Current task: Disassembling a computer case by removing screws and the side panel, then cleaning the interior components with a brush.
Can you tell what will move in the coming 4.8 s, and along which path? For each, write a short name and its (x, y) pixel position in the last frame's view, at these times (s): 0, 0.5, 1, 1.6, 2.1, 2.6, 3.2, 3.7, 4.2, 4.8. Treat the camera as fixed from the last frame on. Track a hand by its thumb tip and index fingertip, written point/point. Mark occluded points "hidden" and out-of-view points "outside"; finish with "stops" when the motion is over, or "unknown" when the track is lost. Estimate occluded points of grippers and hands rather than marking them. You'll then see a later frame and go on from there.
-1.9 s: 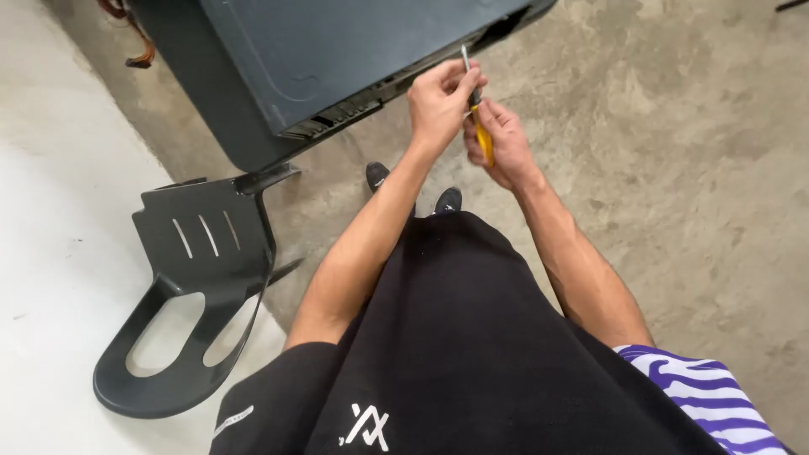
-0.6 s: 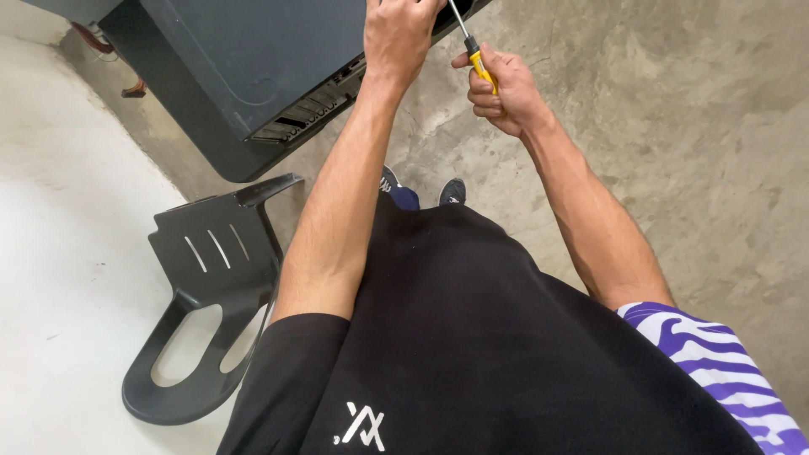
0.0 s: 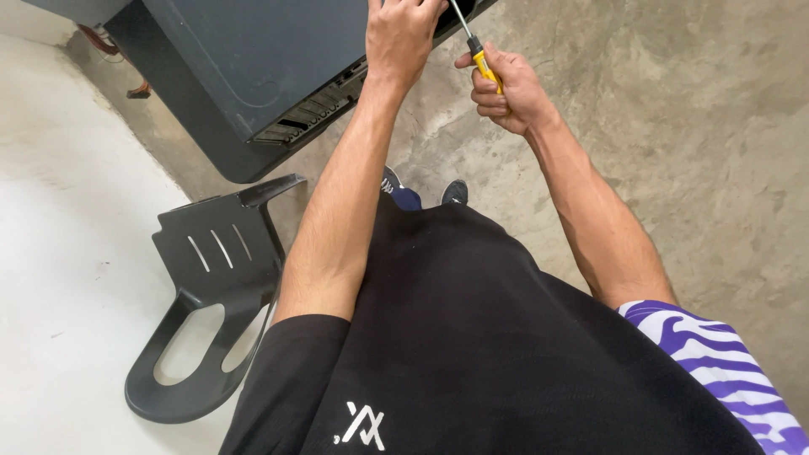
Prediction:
yellow-handled screwdriver: (477, 52) (479, 52) (476, 42) (482, 39) (484, 42) (478, 62) (348, 156) (234, 99) hidden hidden
right hand: (486, 44)/(459, 66) (488, 45)/(460, 67) (473, 47)/(470, 59) (481, 46)/(479, 31) (473, 59)/(483, 55) outside outside outside outside outside

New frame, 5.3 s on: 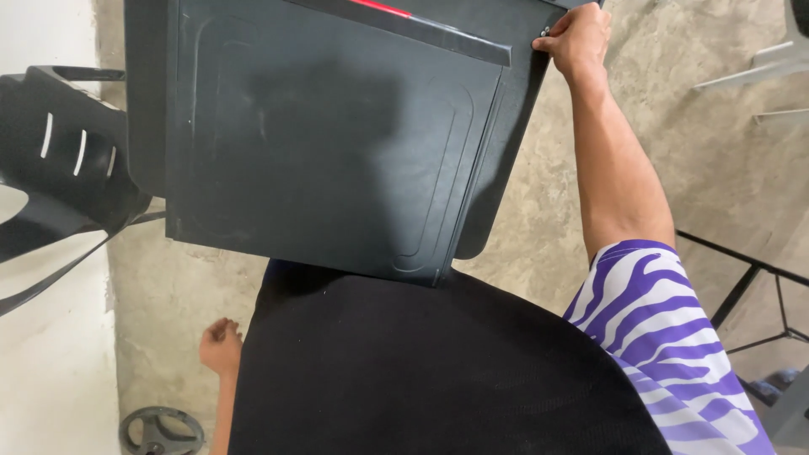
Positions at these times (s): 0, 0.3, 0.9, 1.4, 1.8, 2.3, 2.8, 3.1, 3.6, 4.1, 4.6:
dark gray case side panel: (329, 139) (329, 139) (329, 139) (350, 154) (349, 143) (347, 140) (345, 151) (356, 146) (388, 141) (376, 165) (425, 208)
left hand: (227, 322)/(227, 320) (177, 275)/(179, 274) (242, 237)/(166, 132) (266, 268)/(222, 213) (260, 266)/(225, 220) (260, 273)/(247, 244) (232, 308)/(237, 274) (217, 279)/(225, 267) (174, 293)/(108, 231) (198, 274)/(144, 216) (222, 272)/(168, 223)
right hand: (531, 45)/(549, 36) (594, 39)/(582, 37) (540, 114)/(534, 102) (530, 158)/(524, 146) (476, 203)/(477, 200) (422, 285)/(456, 267) (417, 306)/(413, 295) (409, 276)/(407, 271) (385, 284)/(383, 271) (323, 283)/(329, 277) (382, 322)/(391, 314)

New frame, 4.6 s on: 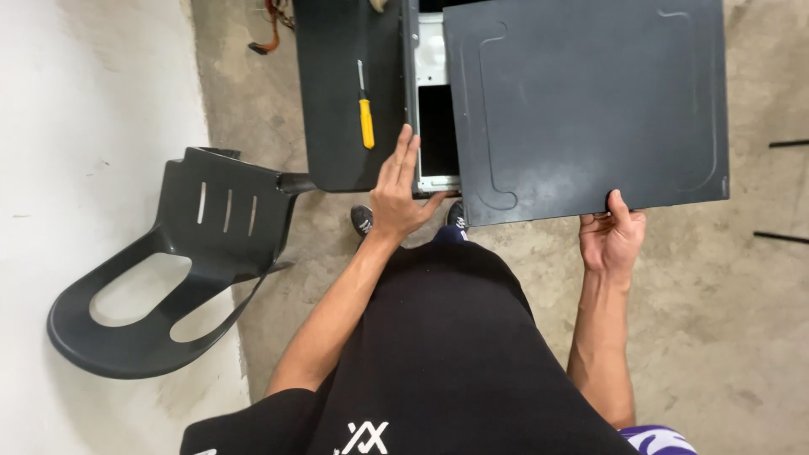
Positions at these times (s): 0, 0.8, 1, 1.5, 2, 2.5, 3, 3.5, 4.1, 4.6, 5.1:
dark gray case side panel: (589, 104) (323, 86) (188, 142) (86, 188) (142, 125) (166, 102) (224, 34) (326, 50) (342, 36) (365, 41) (369, 33)
brush with blue and yellow handle: (378, 5) (378, 5) (378, 5) (378, 5) (378, 5) outside hidden hidden hidden hidden outside
left hand: (451, 185)/(418, 134) (343, 224)/(322, 176) (217, 288)/(202, 249) (125, 296)/(149, 319) (163, 255)/(182, 235) (181, 239)/(200, 217) (178, 156)/(199, 161) (211, 77)/(224, 55) (214, 60)/(236, 35) (221, 54)/(258, 47) (227, 56)/(255, 33)
right hand: (616, 183)/(623, 172) (364, 150)/(386, 129) (217, 236)/(214, 201) outside outside outside unknown

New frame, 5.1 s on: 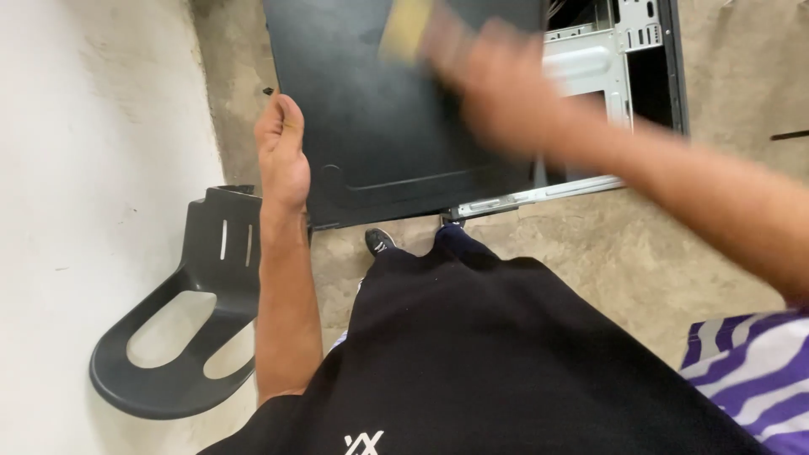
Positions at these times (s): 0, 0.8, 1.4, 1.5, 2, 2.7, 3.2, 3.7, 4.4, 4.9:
dark gray case side panel: (404, 76) (427, 75) (400, 56) (387, 52) (359, 41) (337, 98) (190, 257) (236, 264) (248, 234) (237, 238)
brush with blue and yellow handle: (449, 48) (519, 60) (564, 67) (512, 153) (482, 160) (465, 0) (322, 302) (418, 266) (433, 256) (427, 255)
left hand: (280, 108)/(303, 85) (300, 112)/(345, 99) (286, 106)/(289, 140) (282, 115)/(301, 127) (275, 127)/(308, 130) (256, 201)/(285, 188) (169, 334)/(182, 323) (235, 304)/(240, 300) (259, 290)/(243, 286) (275, 277)/(250, 270)

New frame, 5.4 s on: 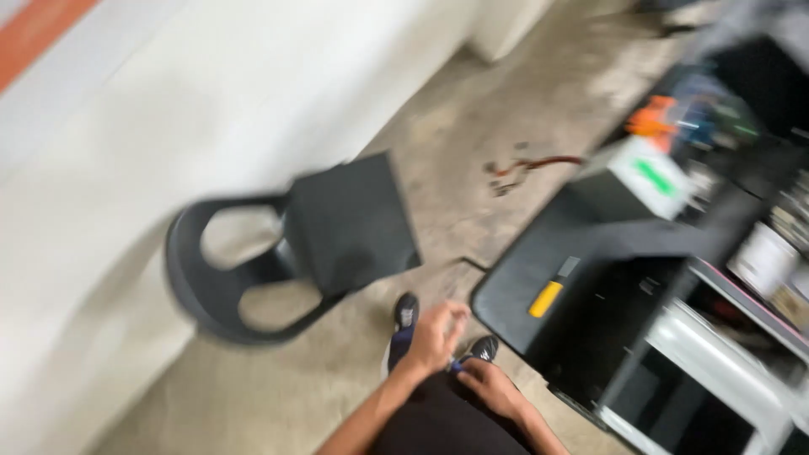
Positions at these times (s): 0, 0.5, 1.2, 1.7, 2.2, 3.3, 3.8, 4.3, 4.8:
brush with blue and yellow handle: (455, 367) (633, 424) (657, 445) (660, 454) (662, 453) (387, 446) (382, 446) (353, 414) (617, 419)
left hand: (463, 321)/(467, 315) outside/(637, 419) outside/(650, 446) outside/(661, 450) outside/(670, 445) (402, 436)/(393, 425) (387, 442)/(385, 440) (357, 413)/(368, 407) outside/(607, 360)
right hand: (461, 374)/(459, 373) (652, 451)/(636, 433) (798, 391)/(805, 382) (766, 340)/(768, 327) (776, 331)/(771, 323) (375, 198)/(366, 199) (349, 223)/(347, 222) (396, 282)/(395, 283) (584, 444)/(578, 391)

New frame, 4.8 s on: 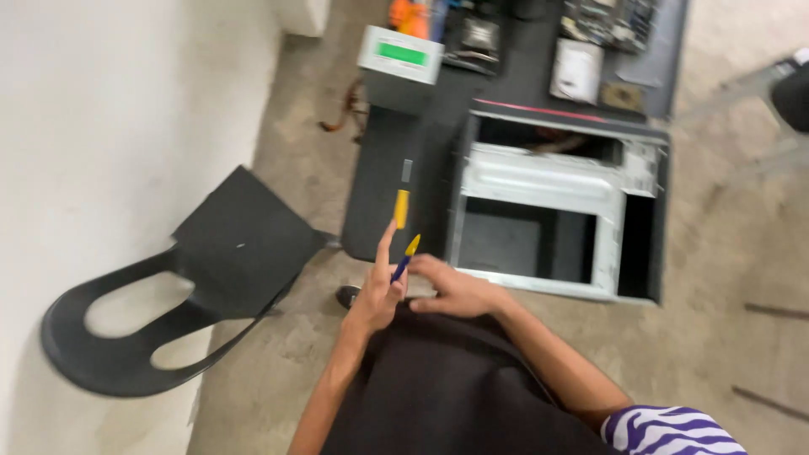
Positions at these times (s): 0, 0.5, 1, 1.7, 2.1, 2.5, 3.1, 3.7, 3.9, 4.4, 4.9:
brush with blue and yellow handle: (401, 267) (508, 130) (520, 168) (635, 200) (675, 158) (699, 155) (707, 189) (723, 256) (699, 310) (663, 281) (656, 326)
left hand: (399, 287)/(392, 226) (495, 226)/(444, 185) (476, 224)/(449, 188) (485, 226)/(460, 188) (483, 225)/(460, 188) (478, 225)/(458, 190) (476, 219)/(458, 186) (476, 221)/(459, 184) (477, 221)/(459, 184) (484, 268)/(461, 204) (481, 284)/(461, 216)
right hand: (408, 304)/(394, 265) (504, 143)/(501, 133) (518, 166)/(517, 166) (630, 179)/(629, 187) (676, 148)/(673, 153) (697, 156)/(690, 162) (694, 193)/(694, 200) (719, 264)/(709, 263) (691, 292)/(688, 308) (645, 285)/(642, 284) (644, 325)/(631, 323)

